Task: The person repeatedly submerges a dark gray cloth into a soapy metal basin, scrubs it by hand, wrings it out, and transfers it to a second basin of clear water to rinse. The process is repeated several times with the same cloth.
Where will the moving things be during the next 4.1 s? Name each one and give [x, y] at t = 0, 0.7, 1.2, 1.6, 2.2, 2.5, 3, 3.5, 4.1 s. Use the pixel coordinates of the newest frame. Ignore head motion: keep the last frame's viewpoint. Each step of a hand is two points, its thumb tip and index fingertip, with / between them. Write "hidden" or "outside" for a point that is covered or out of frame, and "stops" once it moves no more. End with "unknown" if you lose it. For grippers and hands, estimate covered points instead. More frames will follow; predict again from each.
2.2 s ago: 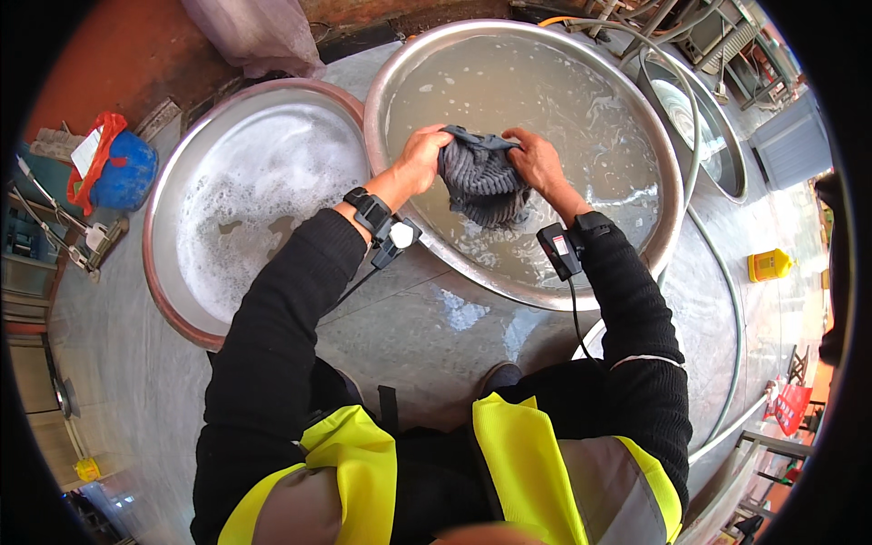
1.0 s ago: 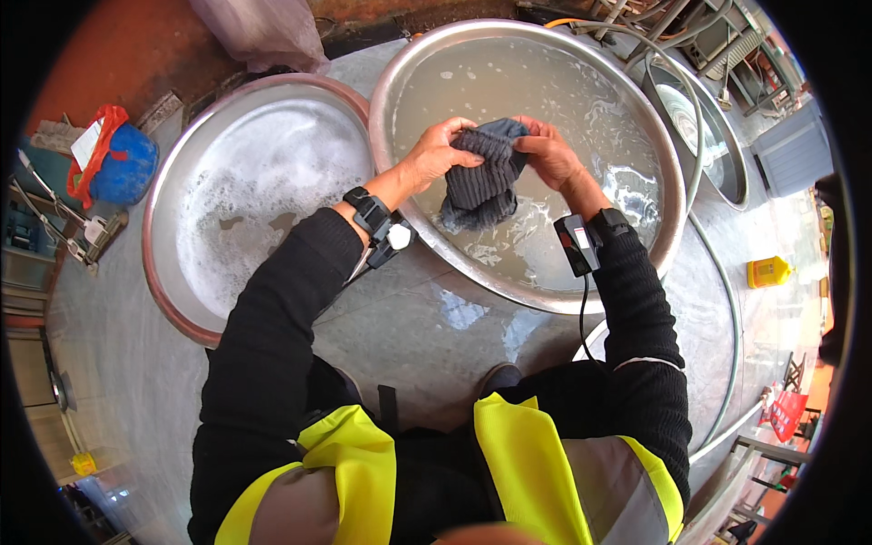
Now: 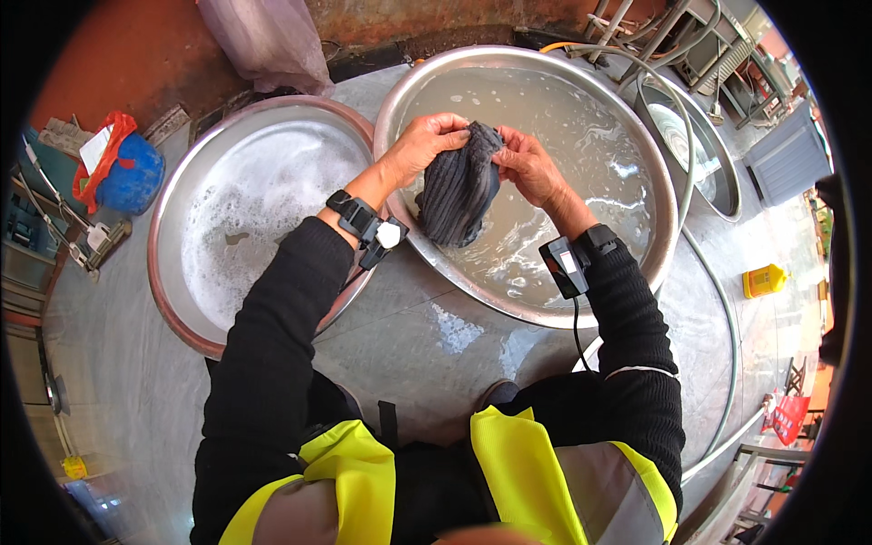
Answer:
dark gray ribbed cloth: [461, 184] [477, 193] [497, 217] [512, 228] [516, 151] [510, 199] [510, 214] [521, 164] [479, 161]
left hand: [471, 136]/[475, 131] [474, 145]/[481, 153] [464, 154]/[467, 158] [465, 175]/[465, 177] [456, 206]/[456, 188] [457, 209]/[454, 193] [454, 216]/[454, 198] [470, 220]/[465, 153] [452, 155]/[455, 143]
right hand: [491, 153]/[482, 140] [497, 145]/[497, 158] [541, 196]/[542, 186] [541, 234]/[536, 231] [568, 117]/[568, 105] [560, 210]/[554, 195] [546, 229]/[539, 225] [553, 152]/[547, 138] [547, 171]/[537, 142]

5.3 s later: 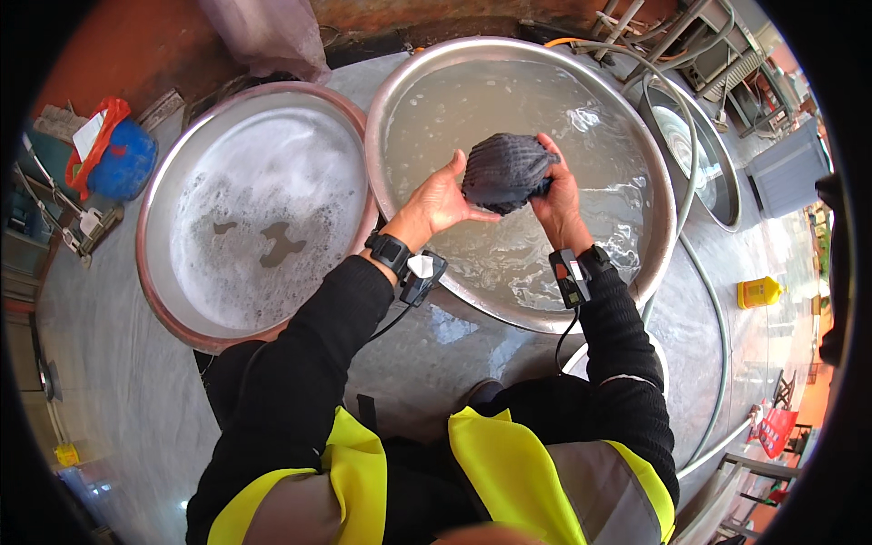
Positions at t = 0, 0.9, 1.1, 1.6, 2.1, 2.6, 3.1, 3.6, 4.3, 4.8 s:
dark gray ribbed cloth: [505, 172] [456, 183] [450, 178] [489, 197] [486, 207] [472, 216] [501, 196] [511, 209] [534, 155] [489, 216]
left hand: [460, 151]/[483, 154] [432, 147]/[426, 155] [440, 154]/[439, 154] [475, 161]/[476, 167] [475, 172]/[485, 177] [462, 166]/[474, 176] [481, 181]/[462, 158] [464, 212]/[465, 184] [495, 212]/[494, 174] [470, 221]/[476, 196]
right hand: [542, 168]/[538, 134] [471, 203]/[466, 158] [432, 203]/[444, 164] [497, 166]/[512, 149] [489, 162]/[492, 163] [469, 186]/[476, 176] [532, 192]/[537, 182] [541, 224]/[538, 212] [577, 136]/[570, 114] [536, 232]/[529, 196]

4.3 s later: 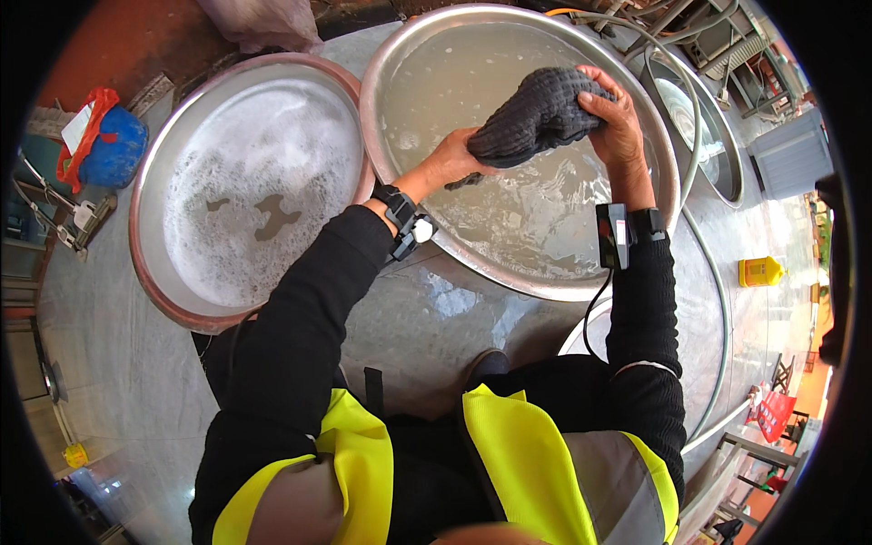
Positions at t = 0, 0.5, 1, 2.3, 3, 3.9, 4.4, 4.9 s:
dark gray ribbed cloth: [537, 117] [490, 181] [501, 124] [491, 129] [480, 123] [500, 133] [498, 156] [501, 124]
left hand: [496, 176]/[495, 138] [470, 187]/[476, 161] [499, 116]/[501, 85] [461, 112]/[497, 120] [489, 136]/[494, 141] [505, 148]/[508, 146] [507, 188]/[477, 152] [484, 174]/[487, 110]
right hand: [582, 97]/[574, 75] [539, 199]/[531, 162] [501, 176]/[531, 78] [495, 101]/[504, 96] [499, 98]/[496, 98] [510, 93]/[506, 101] [497, 127]/[508, 129] [518, 100]/[520, 78]

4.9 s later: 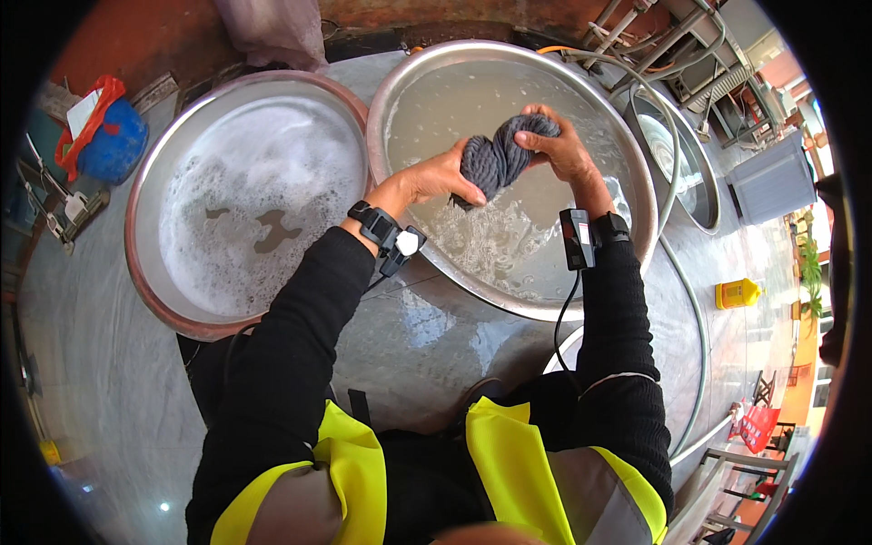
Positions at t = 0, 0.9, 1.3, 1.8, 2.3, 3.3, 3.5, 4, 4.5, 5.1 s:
dark gray ribbed cloth: [499, 157] [491, 145] [482, 168] [457, 154] [471, 142] [479, 221] [480, 235] [455, 186] [479, 186] [475, 202]
left hand: [482, 202]/[486, 144] [446, 111]/[467, 118] [442, 113]/[469, 128] [435, 125]/[441, 129] [456, 98]/[451, 104] [520, 239]/[511, 233] [507, 199]/[497, 200] [432, 144]/[446, 163] [472, 168]/[493, 179] [475, 173]/[497, 189]
right hand: [517, 136]/[518, 116] [522, 164]/[523, 121] [524, 165]/[507, 130] [462, 151]/[479, 132] [497, 116]/[496, 118] [477, 208]/[468, 218] [476, 186]/[458, 198] [493, 176]/[475, 157] [494, 160]/[497, 148] [468, 162]/[458, 152]

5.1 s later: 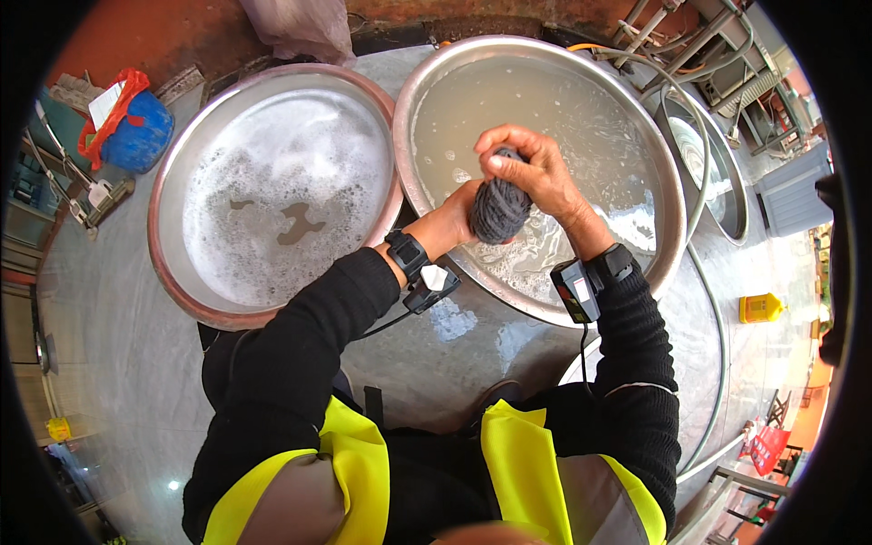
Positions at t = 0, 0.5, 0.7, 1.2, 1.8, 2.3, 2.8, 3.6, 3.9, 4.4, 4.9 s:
dark gray ribbed cloth: [500, 203] [491, 179] [490, 163] [524, 109] hidden hidden hidden hidden [481, 271] [479, 210] [490, 217]
left hand: [502, 173]/[523, 190] [479, 145]/[497, 151] [473, 124]/[490, 131] [510, 69]/[492, 66] [498, 288]/[500, 277] [472, 380]/[459, 371] [474, 395]/[465, 384] [485, 404]/[478, 393] [492, 253]/[479, 249] [485, 200]/[494, 216] [497, 206]/[506, 226]
right hand: [493, 162]/[484, 151] [484, 157]/[484, 135] [500, 131]/[497, 116] [583, 71]/[569, 53] [488, 200]/[461, 191] [427, 305]/[410, 309] [421, 332]/[405, 340] [427, 344]/[412, 351] [483, 220]/[464, 220] [508, 165]/[490, 151] [523, 252]/[497, 179]

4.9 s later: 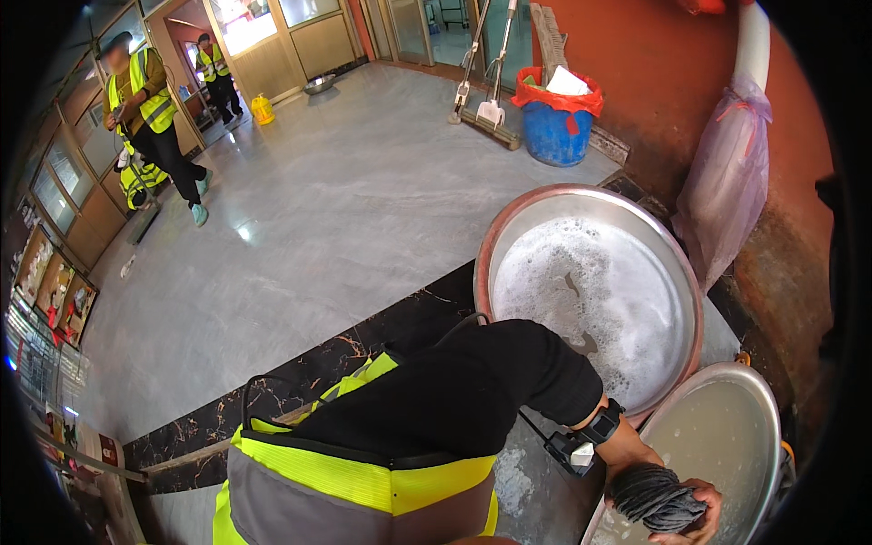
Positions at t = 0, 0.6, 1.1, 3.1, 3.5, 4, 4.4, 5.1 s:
dark gray ribbed cloth: [655, 499] [639, 484] [679, 463] hidden hidden hidden hidden hidden
left hand: [658, 496]/[644, 509] [648, 477]/[653, 483] [691, 433]/[695, 450] [621, 541]/[634, 526] outside outside outside outside
right hand: [648, 533]/[692, 491] [648, 485]/[662, 473] [706, 462]/[712, 453] [663, 492]/[660, 474] [612, 497]/[613, 476] [578, 496]/[572, 479] [562, 498]/[556, 480] [544, 498]/[539, 481]

